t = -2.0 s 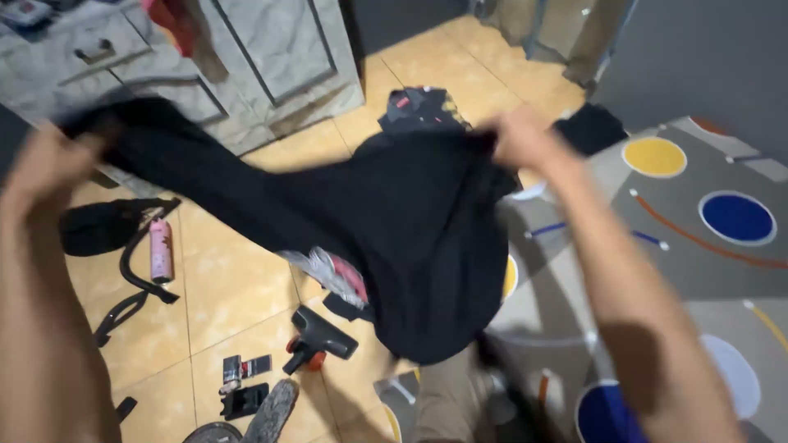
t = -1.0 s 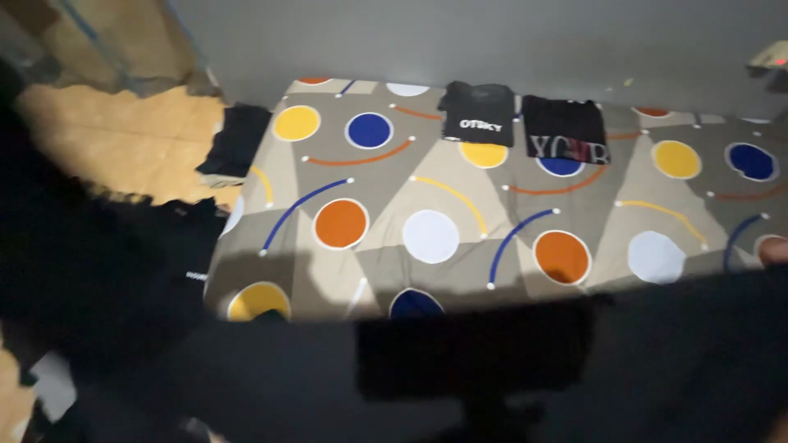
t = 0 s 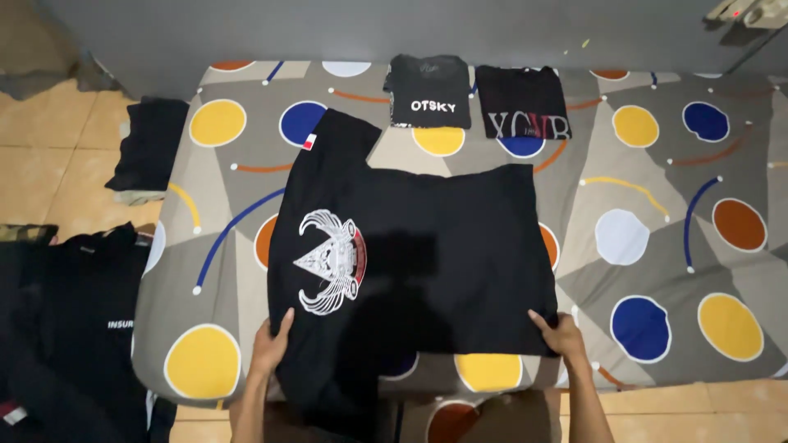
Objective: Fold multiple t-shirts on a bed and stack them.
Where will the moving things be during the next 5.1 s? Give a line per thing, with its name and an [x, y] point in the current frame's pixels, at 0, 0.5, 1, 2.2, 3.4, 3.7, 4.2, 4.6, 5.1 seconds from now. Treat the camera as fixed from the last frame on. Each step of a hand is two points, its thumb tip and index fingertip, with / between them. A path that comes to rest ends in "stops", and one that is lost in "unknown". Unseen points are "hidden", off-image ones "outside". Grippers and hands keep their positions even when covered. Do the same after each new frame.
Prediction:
black t-shirt with winged emblem: [412, 261] [408, 260] [402, 262] [413, 252] [406, 276] [406, 276] [406, 276] [406, 276] [411, 266]
left hand: [283, 316]/[273, 328] [292, 297]/[268, 294] [283, 384]/[270, 396] [311, 168]/[297, 167] [365, 224]/[355, 200] [271, 263]/[244, 247] [291, 332]/[268, 313] [387, 325]/[382, 296] [285, 354]/[246, 355]
right hand: [537, 313]/[557, 322] [519, 291]/[549, 281] [561, 315]/[559, 332] [496, 193]/[503, 190] [403, 228]/[406, 204] [507, 258]/[523, 240] [499, 314]/[517, 292] [449, 322]/[456, 294] [552, 332]/[567, 335]

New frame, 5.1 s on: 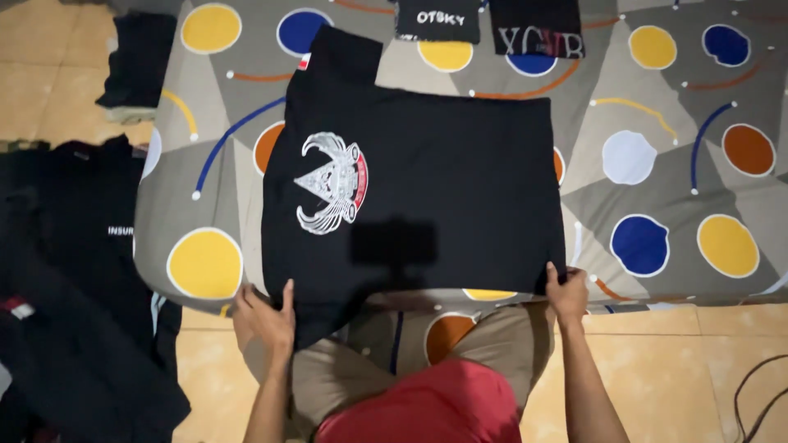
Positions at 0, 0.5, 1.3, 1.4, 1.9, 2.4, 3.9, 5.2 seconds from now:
black t-shirt with winged emblem: [412, 197] [396, 204] [405, 166] [405, 166] [405, 171] [399, 169] stops
left hand: [287, 280]/[249, 281] [272, 338]/[257, 310] [266, 186]/[249, 195] [276, 207]/[253, 214] [262, 209]/[252, 220] [294, 208]/[284, 192] [306, 175]/[296, 147] [320, 192]/[309, 168]
right hand: [551, 264]/[565, 267] [547, 305]/[545, 280] [548, 216]/[549, 219] [548, 223]/[549, 225] [549, 221]/[551, 222] [358, 199]/[359, 180] [334, 162]/[337, 138] [323, 201]/[324, 172]

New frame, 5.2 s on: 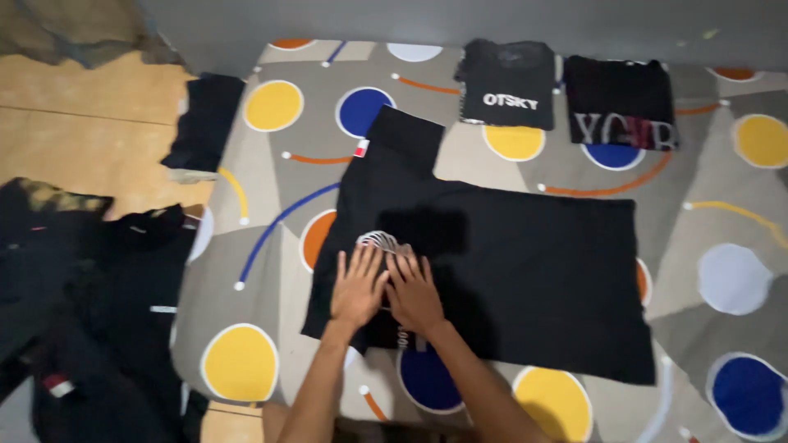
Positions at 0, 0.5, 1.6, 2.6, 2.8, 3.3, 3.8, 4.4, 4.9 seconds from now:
black t-shirt with winged emblem: [474, 271] [474, 271] [474, 271] [474, 267] [475, 266] [473, 266] [485, 265] [468, 274] [489, 284]
left hand: [386, 273]/[377, 247] [383, 281]/[370, 250] [385, 257]/[374, 243] [372, 125]/[368, 113] [360, 154]/[353, 145] [343, 265]/[348, 250] [351, 244]/[348, 232] [398, 161]/[387, 145] [400, 141]/[387, 139]
right hand: [389, 284]/[394, 253] [581, 314]/[595, 286] [612, 228]/[635, 208] [590, 218]/[594, 204] [524, 221]/[528, 209] [408, 279]/[412, 263] [416, 268]/[421, 239] [562, 220]/[565, 183] [576, 232]/[582, 196]

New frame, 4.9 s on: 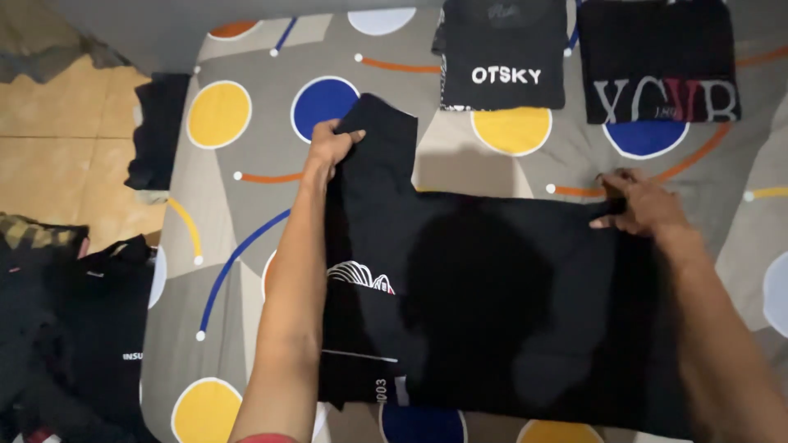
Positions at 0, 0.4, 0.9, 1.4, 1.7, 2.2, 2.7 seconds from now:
black t-shirt with winged emblem: [486, 302] [483, 296] [479, 338] [477, 325] stops
left hand: [361, 137]/[346, 134] [338, 159]/[341, 137] [289, 372]/[298, 350] outside/[332, 422] [325, 288]/[321, 268] [343, 265]/[328, 230] [333, 287]/[314, 250]
right hand: [593, 231]/[600, 182] [625, 222]/[627, 195] [663, 328]/[669, 303] [669, 353]/[671, 315] [663, 291]/[673, 266] [648, 264]/[677, 262] [596, 284]/[626, 254]

